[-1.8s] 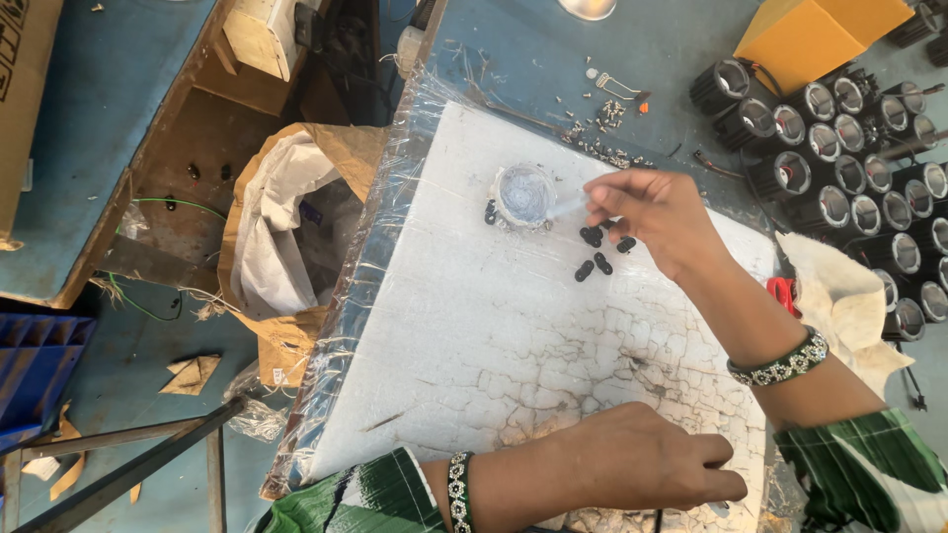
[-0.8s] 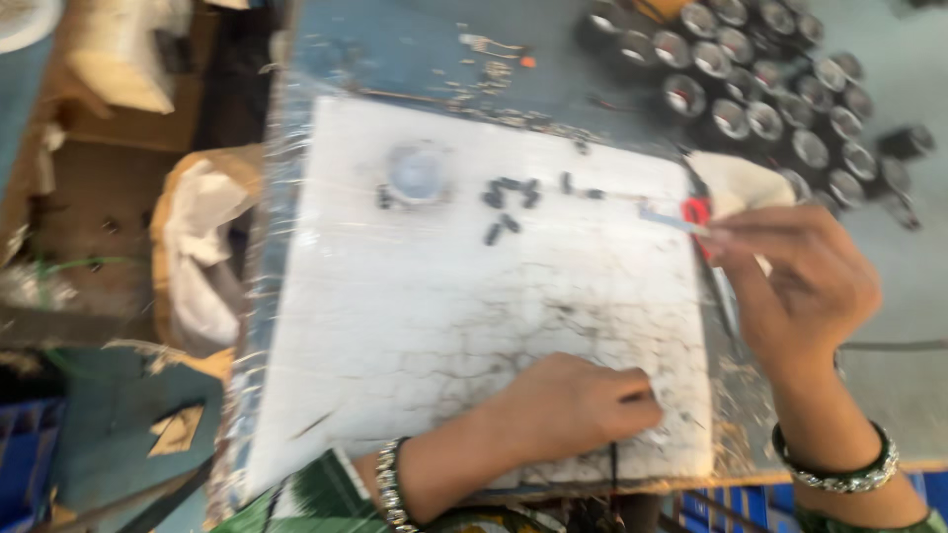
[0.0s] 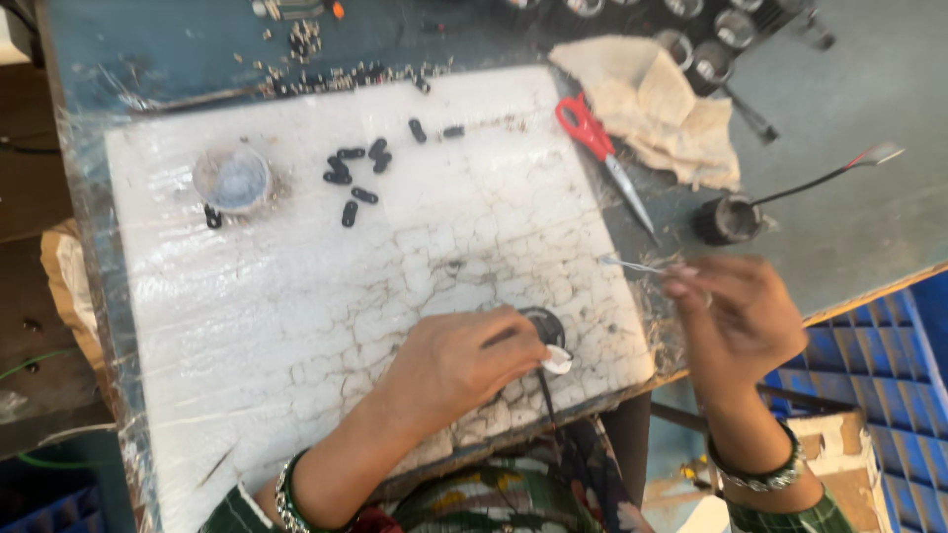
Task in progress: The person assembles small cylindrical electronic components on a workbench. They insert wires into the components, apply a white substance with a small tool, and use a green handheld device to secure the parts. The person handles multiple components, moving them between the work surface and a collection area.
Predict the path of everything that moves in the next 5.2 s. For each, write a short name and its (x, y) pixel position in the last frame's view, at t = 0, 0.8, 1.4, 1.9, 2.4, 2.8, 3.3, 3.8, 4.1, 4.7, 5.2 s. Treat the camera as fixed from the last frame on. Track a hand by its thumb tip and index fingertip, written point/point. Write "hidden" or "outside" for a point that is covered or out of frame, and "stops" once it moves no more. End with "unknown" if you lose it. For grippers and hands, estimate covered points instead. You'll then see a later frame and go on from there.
thin flat applicator stick: (646, 268) (610, 346) (602, 351) (597, 357) (604, 356) (610, 364) (611, 358) (611, 358) (598, 354) (617, 311) (358, 130)
right hand: (676, 274)/(686, 271) (640, 340)/(633, 334) (630, 345)/(624, 338) (623, 359)/(630, 348) (628, 355)/(640, 349) (633, 364)/(644, 356) (633, 357)/(642, 348) (633, 356)/(643, 350) (620, 356)/(631, 347) (642, 313)/(646, 308) (332, 132)/(318, 116)

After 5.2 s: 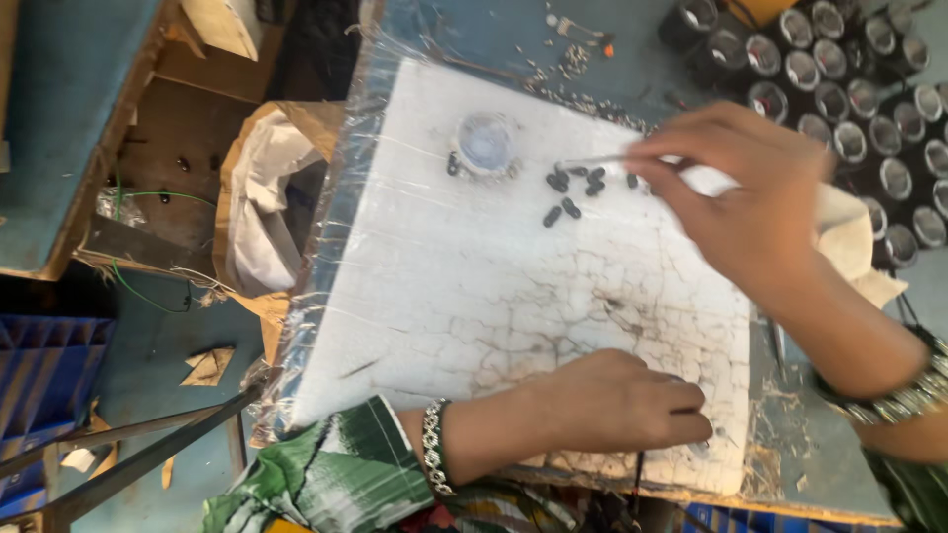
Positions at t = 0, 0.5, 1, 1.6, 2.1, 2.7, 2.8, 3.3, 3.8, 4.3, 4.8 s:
thin flat applicator stick: (604, 158) (502, 157) (489, 161) stops
white round LED disc: (697, 435) (692, 439) (700, 425) (693, 423) (687, 403) (680, 401) (681, 397) (694, 397) (691, 395) (687, 401) (692, 415)
black cylindrical housing with cable: (683, 387) (683, 386) (684, 384) (697, 392) (679, 406) (679, 406) (679, 406) (679, 406) (678, 404) (680, 403) (669, 416)
left hand: (670, 425)/(684, 427) (670, 414)/(680, 417) (679, 426)/(677, 410) (690, 424)/(689, 407) (691, 407)/(668, 397) (685, 400)/(660, 388) (685, 395)/(659, 390) (687, 396)/(665, 386) (685, 395)/(663, 384) (675, 400)/(658, 390) (685, 415)/(662, 409)
right hand: (637, 162)/(642, 146) (532, 197)/(512, 162) (772, 409)/(768, 404) (691, 430)/(714, 423) (693, 416)/(700, 409) (689, 418)/(688, 415) (690, 416)/(692, 410) (688, 415)/(724, 397) (680, 473)/(672, 453) (642, 455)/(656, 438) (649, 466)/(665, 455)

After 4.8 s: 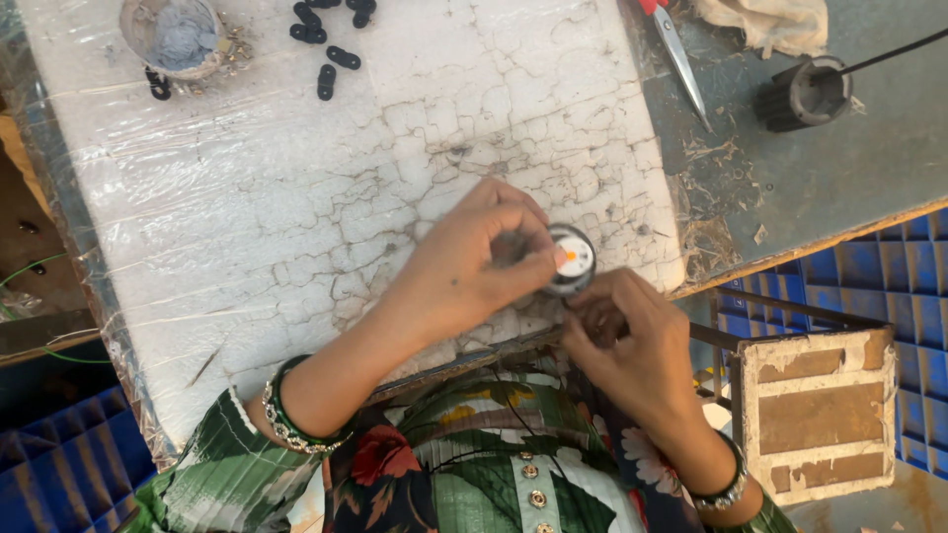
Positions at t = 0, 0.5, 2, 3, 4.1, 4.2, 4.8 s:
white round LED disc: (572, 256) (595, 317) (573, 319) (565, 318) (573, 317) (572, 317) (573, 309)
black cylindrical housing with cable: (564, 262) (577, 311) (570, 319) (573, 324) (583, 328) (582, 328) (580, 317)
left hand: (559, 261)/(540, 262) (577, 331)/(556, 316) (558, 329)/(541, 318) (550, 324)/(544, 318) (549, 342)/(545, 336) (553, 357)/(543, 336) (540, 340)/(526, 333)
right hand: (569, 319)/(582, 302) (577, 347)/(569, 331) (555, 349)/(592, 306) (569, 350)/(580, 303) (566, 362)/(605, 298) (566, 362)/(602, 296) (566, 347)/(588, 271)

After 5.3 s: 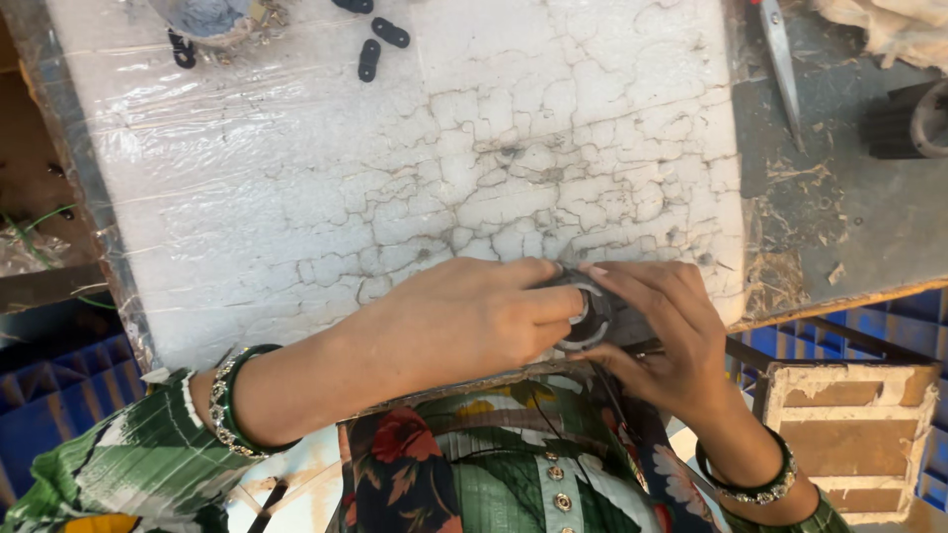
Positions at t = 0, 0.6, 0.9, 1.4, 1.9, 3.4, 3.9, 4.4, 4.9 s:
left hand: (541, 342)/(533, 335) (538, 341)/(530, 331) (537, 343)/(525, 338) (559, 342)/(546, 335) (554, 339)/(544, 334) (551, 333)/(559, 329) (543, 331)/(556, 327) (543, 328)/(558, 325) (545, 327)/(565, 323)
right hand: (569, 349)/(602, 269) (568, 342)/(602, 265) (670, 288)/(657, 216) outside (660, 29)/(644, 12) outside unknown

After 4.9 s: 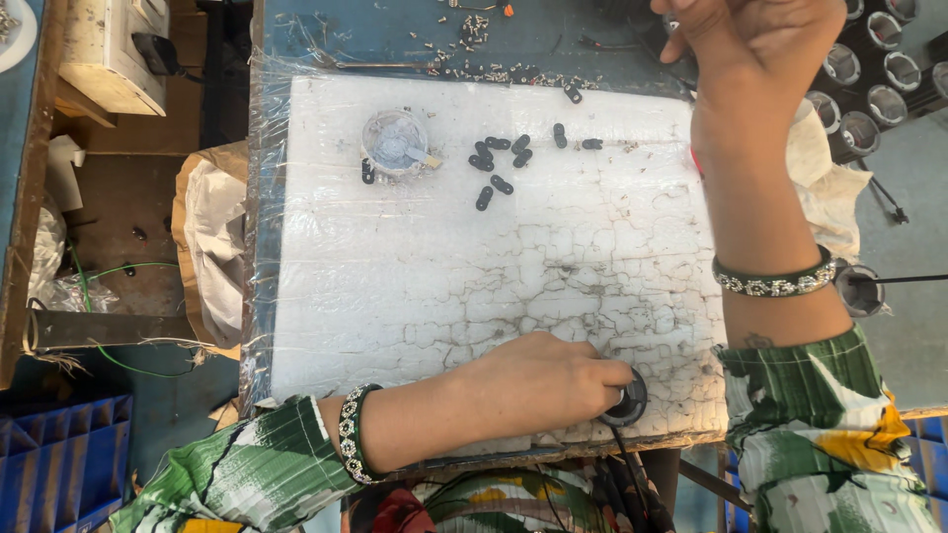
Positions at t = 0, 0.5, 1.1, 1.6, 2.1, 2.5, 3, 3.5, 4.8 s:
white round LED disc: (621, 394) hidden hidden hidden hidden hidden hidden hidden (599, 367)
black cylindrical housing with cable: (624, 395) (627, 409) (628, 383) (620, 375) (619, 375) (615, 371) (612, 369) (629, 383) (602, 369)
green electric screwdriver: hidden outside (809, 124) (808, 435) (783, 430) (754, 414) (738, 408) (834, 341) (836, 238)
left hand: (582, 401)/(596, 401) (587, 414)/(596, 412) (592, 394)/(598, 392) (588, 394)/(590, 390) (585, 388)/(578, 387) (587, 385)/(580, 382) (588, 385)/(589, 380) (585, 394)/(596, 395) (618, 262)/(611, 250)
right hand: outside outside (884, 325)/(892, 329) (870, 479)/(886, 491) (855, 489)/(879, 509) (848, 466)/(844, 482) (808, 463)/(845, 472) (898, 366)/(899, 360) outside/(889, 197)

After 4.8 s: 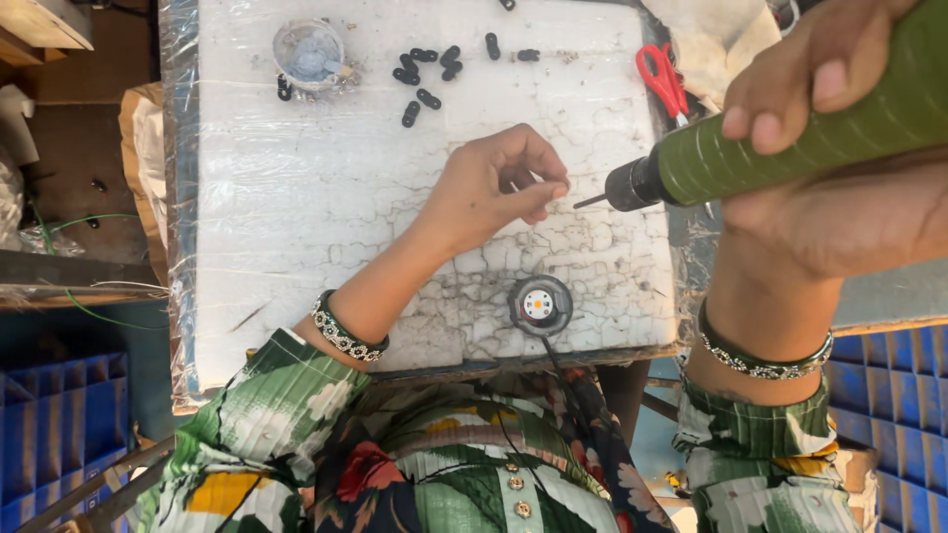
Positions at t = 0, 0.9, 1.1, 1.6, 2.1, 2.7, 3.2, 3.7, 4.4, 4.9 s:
black cylindrical housing with cable: (541, 305) (541, 305) (541, 305) (544, 290) (554, 288) (543, 291) (555, 309) (565, 296) (559, 290) (548, 288)
green electric screwdriver: (785, 136) (753, 148) (751, 184) (752, 308) (732, 305) (747, 296) (822, 284) (773, 246) (761, 248) (759, 255)
left hand: (562, 190)/(556, 177) (573, 197)/(574, 160) (576, 234)/(584, 160) (545, 360)/(552, 272) (534, 321)/(543, 287) (539, 327)/(547, 272) (539, 309)/(603, 301) (555, 298)/(580, 262) (553, 288)/(565, 265) (546, 285)/(563, 257)
right hand: outside/(845, 81) (931, 171)/(834, 146) (914, 204)/(837, 183) (902, 336)/(863, 329) (817, 329)/(855, 321) (802, 333)/(852, 307) (903, 321)/(907, 302) (902, 245)/(859, 242) (914, 235)/(845, 241) (895, 245)/(842, 252)

